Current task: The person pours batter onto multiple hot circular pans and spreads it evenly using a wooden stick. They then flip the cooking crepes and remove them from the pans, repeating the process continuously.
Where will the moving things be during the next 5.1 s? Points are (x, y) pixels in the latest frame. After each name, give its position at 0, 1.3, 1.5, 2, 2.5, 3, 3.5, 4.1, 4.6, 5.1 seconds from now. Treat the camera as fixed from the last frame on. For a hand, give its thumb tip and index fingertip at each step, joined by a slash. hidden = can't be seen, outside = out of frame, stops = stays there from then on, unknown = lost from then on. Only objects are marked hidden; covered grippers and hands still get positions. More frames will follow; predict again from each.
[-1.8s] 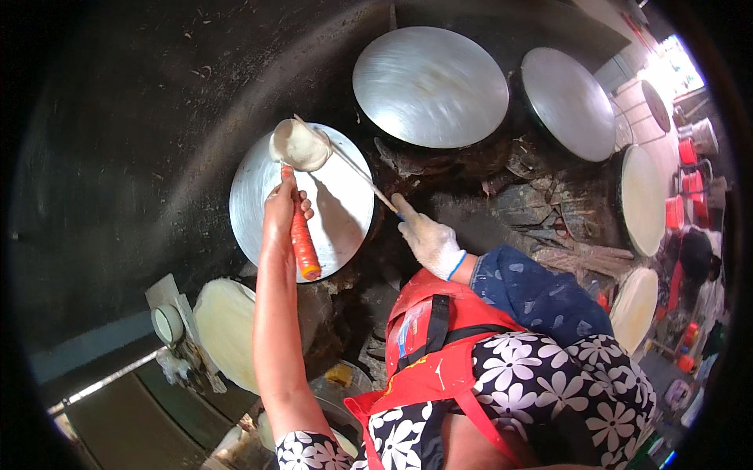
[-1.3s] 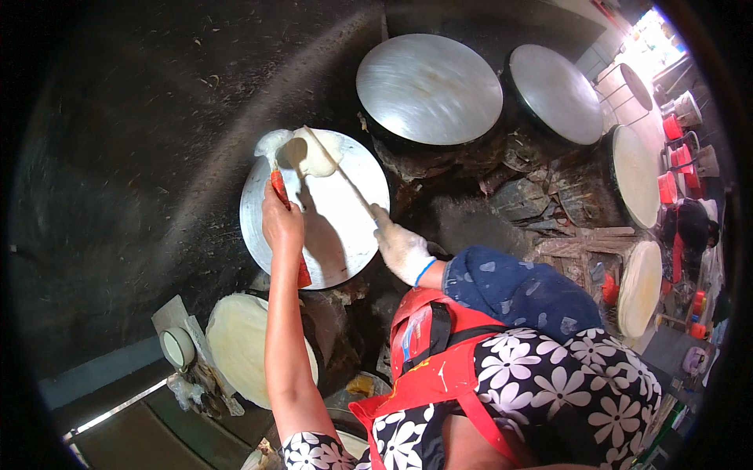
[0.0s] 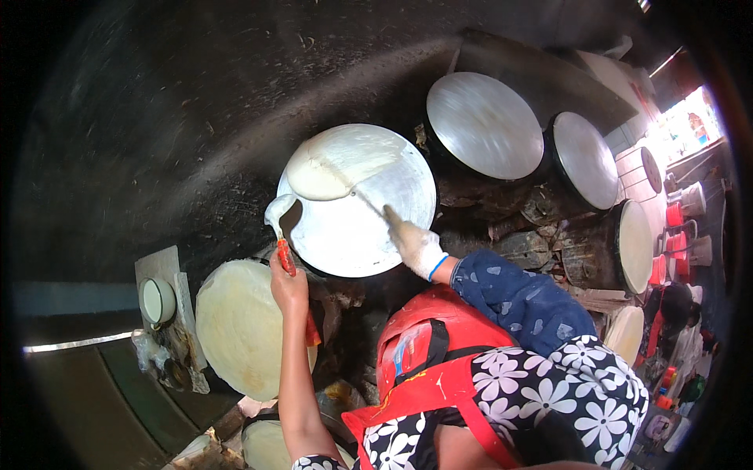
metal ladle with red handle: (289, 268) (334, 304) (363, 322) (369, 318) (388, 320) (343, 313) (349, 389) (371, 374) (386, 330) (399, 303)
flat wooden spreading stick: (365, 201) (339, 210) (371, 216) (359, 223) (370, 225) (345, 246) (397, 247) (423, 232) (424, 207) (417, 166)
left hand: (294, 268)/(279, 247) (344, 307)/(321, 291) (377, 329)/(353, 313) (377, 320)/(351, 304) (401, 324)/(376, 309) (368, 310)/(335, 295) (356, 387)/(353, 369) (383, 367)/(382, 364) (387, 323)/(395, 318) (399, 294)/(405, 289)
right hand: (393, 232)/(391, 208) (396, 209)/(376, 195) (438, 201)/(415, 190) (414, 192)/(391, 192) (432, 192)/(406, 195) (402, 278)/(389, 251) (439, 294)/(435, 270) (465, 279)/(460, 253) (477, 244)/(468, 220) (445, 219)/(446, 195)

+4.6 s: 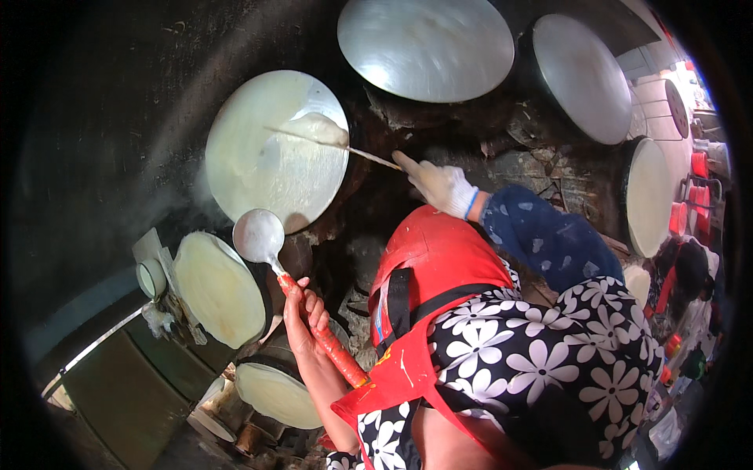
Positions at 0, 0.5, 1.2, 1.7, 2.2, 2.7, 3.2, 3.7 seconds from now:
metal ladle with red handle: (293, 293) (302, 265) (307, 269) (273, 230) (278, 248) (248, 260) (251, 211) (421, 15)
flat wooden spreading stick: (341, 147) (331, 99) (304, 147) (293, 154) (306, 160) (245, 185) (335, 111) (499, 29)
left hand: (291, 286)/(304, 278) (299, 257)/(313, 247) (303, 254)/(316, 247) (268, 207)/(272, 215) (271, 232)/(279, 232) (232, 243)/(251, 227) (235, 182)/(267, 161) outside
right hand: (413, 181)/(400, 153) (373, 155)/(372, 125) (355, 178)/(343, 151) (344, 194)/(339, 170) (361, 204)/(353, 174) (332, 215)/(312, 185) (374, 163)/(370, 133) (507, 99)/(518, 75)

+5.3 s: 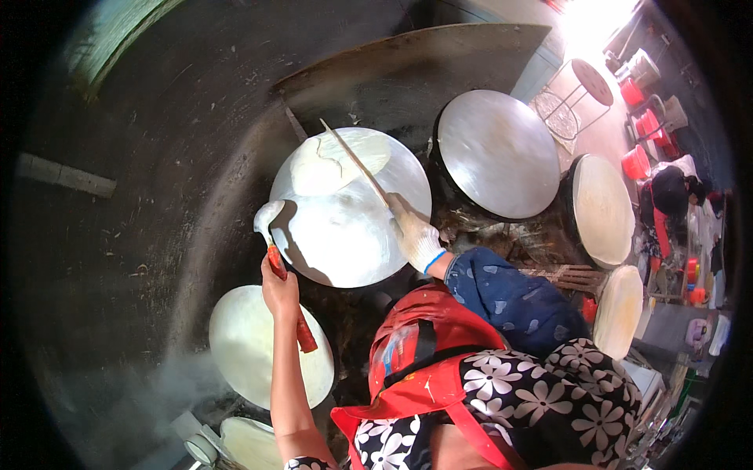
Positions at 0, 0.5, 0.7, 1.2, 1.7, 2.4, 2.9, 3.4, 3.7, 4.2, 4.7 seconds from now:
metal ladle with red handle: (281, 273) (283, 243) (289, 265) (303, 310) (319, 328) (367, 349) (307, 357) (330, 386) (335, 387) (352, 357) (358, 338)
flat wooden spreading stick: (359, 167) (366, 177) (337, 216) (330, 213) (344, 232) (400, 241) (325, 277) (389, 243) (402, 256) (418, 249) (402, 184)
left hand: (286, 272)/(267, 252) (288, 241)/(268, 223) (291, 266)/(269, 243) (307, 312)/(285, 288) (321, 328)/(301, 306) (374, 355)/(355, 326) (316, 352)/(295, 331) (338, 379)/(334, 367) (329, 380)/(339, 371) (344, 343)/(357, 335) (350, 327)/(360, 317)
right hand: (393, 220)/(389, 192) (412, 229)/(400, 205) (399, 247)/(381, 226) (394, 207)/(378, 197) (408, 215)/(381, 212) (476, 226)/(450, 213) (381, 317)/(366, 288) (417, 294)/(417, 266) (450, 297)/(443, 272) (476, 281)/(466, 258) (445, 231)/(438, 206)

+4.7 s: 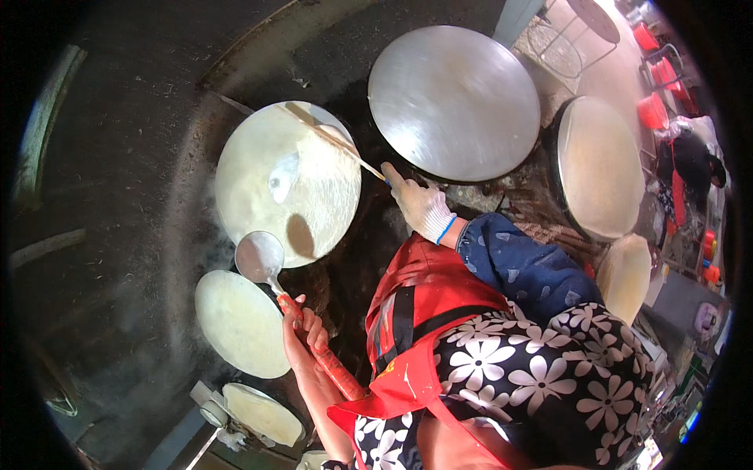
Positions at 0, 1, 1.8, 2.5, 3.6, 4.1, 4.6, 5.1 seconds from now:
metal ladle with red handle: (296, 315) (290, 328) (262, 266) (298, 303) (330, 454) outside outside outside
flat wooden spreading stick: (344, 148) (328, 136) (308, 159) (299, 237) (220, 333) (203, 369) (218, 445) hidden
large round cooked crepe: (262, 414) (262, 414) (262, 414) (262, 414) (262, 414) (262, 414) (265, 428) outside
left hand: (287, 306)/(299, 294) (282, 321)/(299, 309) (254, 244)/(260, 250) (289, 284)/(297, 283) (317, 452)/(317, 437) outside outside outside
right hand: (397, 194)/(387, 166) (371, 198)/(369, 169) (357, 217)/(351, 190) (356, 272)/(341, 243) (299, 345)/(272, 330) (236, 374)/(226, 360) (236, 431)/(222, 432) outside

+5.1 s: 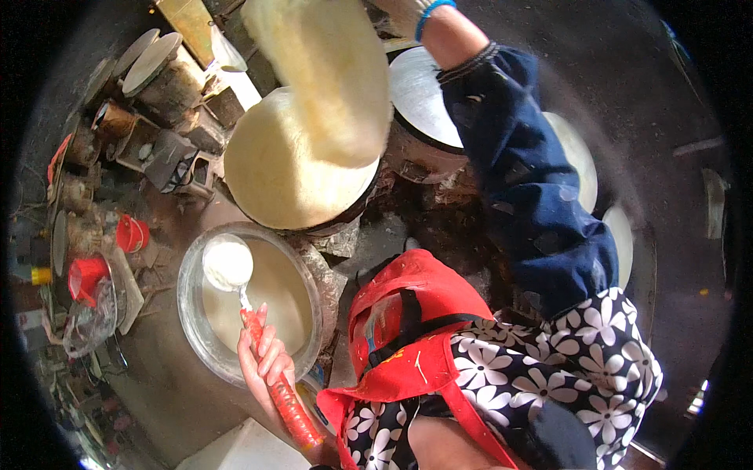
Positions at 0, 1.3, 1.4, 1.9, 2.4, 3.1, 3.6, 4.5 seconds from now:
metal ladle with red handle: (256, 338) (241, 272) (253, 241) (432, 149) (472, 208) (478, 221) (456, 194) (511, 236)
flat wooden spreading stick: hidden (397, 42) (447, 60) (619, 364) (544, 432) (561, 325) (639, 318) outside
large round cooked crepe: (327, 73) (341, 134) (380, 146) (603, 358) (562, 446) (581, 453) (581, 453) hidden
large round cooked crepe: (294, 167) (342, 142) (381, 153) (550, 346) (499, 444) hidden hidden hidden
large round cooked crepe: (571, 423) (571, 423) (571, 423) (571, 423) (571, 423) (571, 423) (587, 329) (432, 413)
left hand: (239, 331)/(265, 304) (229, 256)/(265, 242) (240, 221)/(280, 218) (436, 129)/(456, 163) (481, 193)/(486, 226) (484, 201)/(493, 237) (458, 171)/(474, 208) (523, 222)/(516, 255)
right hand: outside (390, 120)/(401, 94) (432, 141)/(444, 117) (569, 382)/(588, 385) (510, 461)/(541, 461) (524, 382)/(545, 380) (601, 374)/(614, 373) outside

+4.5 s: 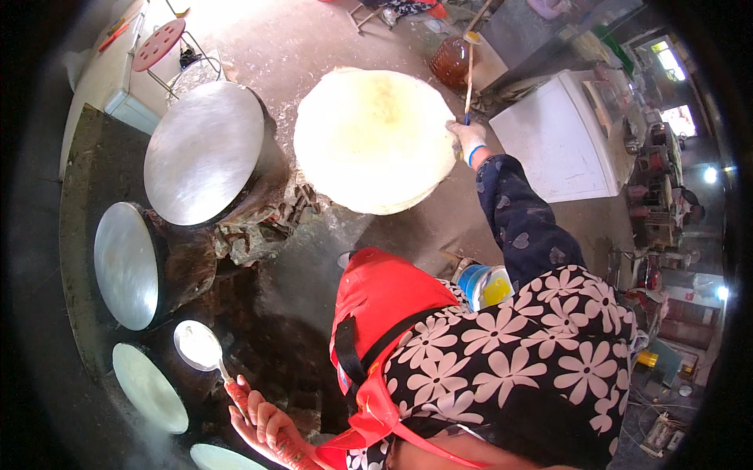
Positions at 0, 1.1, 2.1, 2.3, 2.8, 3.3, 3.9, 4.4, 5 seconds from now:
metal ladle with red handle: (241, 399) outside (466, 370) (454, 382) (495, 425) (596, 465) outside outside (184, 398)
flat wooden spreading stick: (469, 82) (326, 455) (464, 435) (456, 424) (485, 441) outside outside outside (213, 283)
large round cooked crepe: (375, 139) hidden hidden hidden hidden hidden hidden hidden (393, 219)
left hand: (226, 406)/(237, 374) outside (466, 381)/(463, 373) (458, 393)/(451, 387) (500, 429)/(492, 434) outside outside outside (176, 396)/(175, 371)
right hand: (446, 119)/(450, 122) (340, 410)/(321, 420) (451, 440)/(445, 437) (449, 423)/(446, 419) (473, 443)/(465, 434) outside outside (277, 438)/(271, 468) (276, 231)/(253, 250)

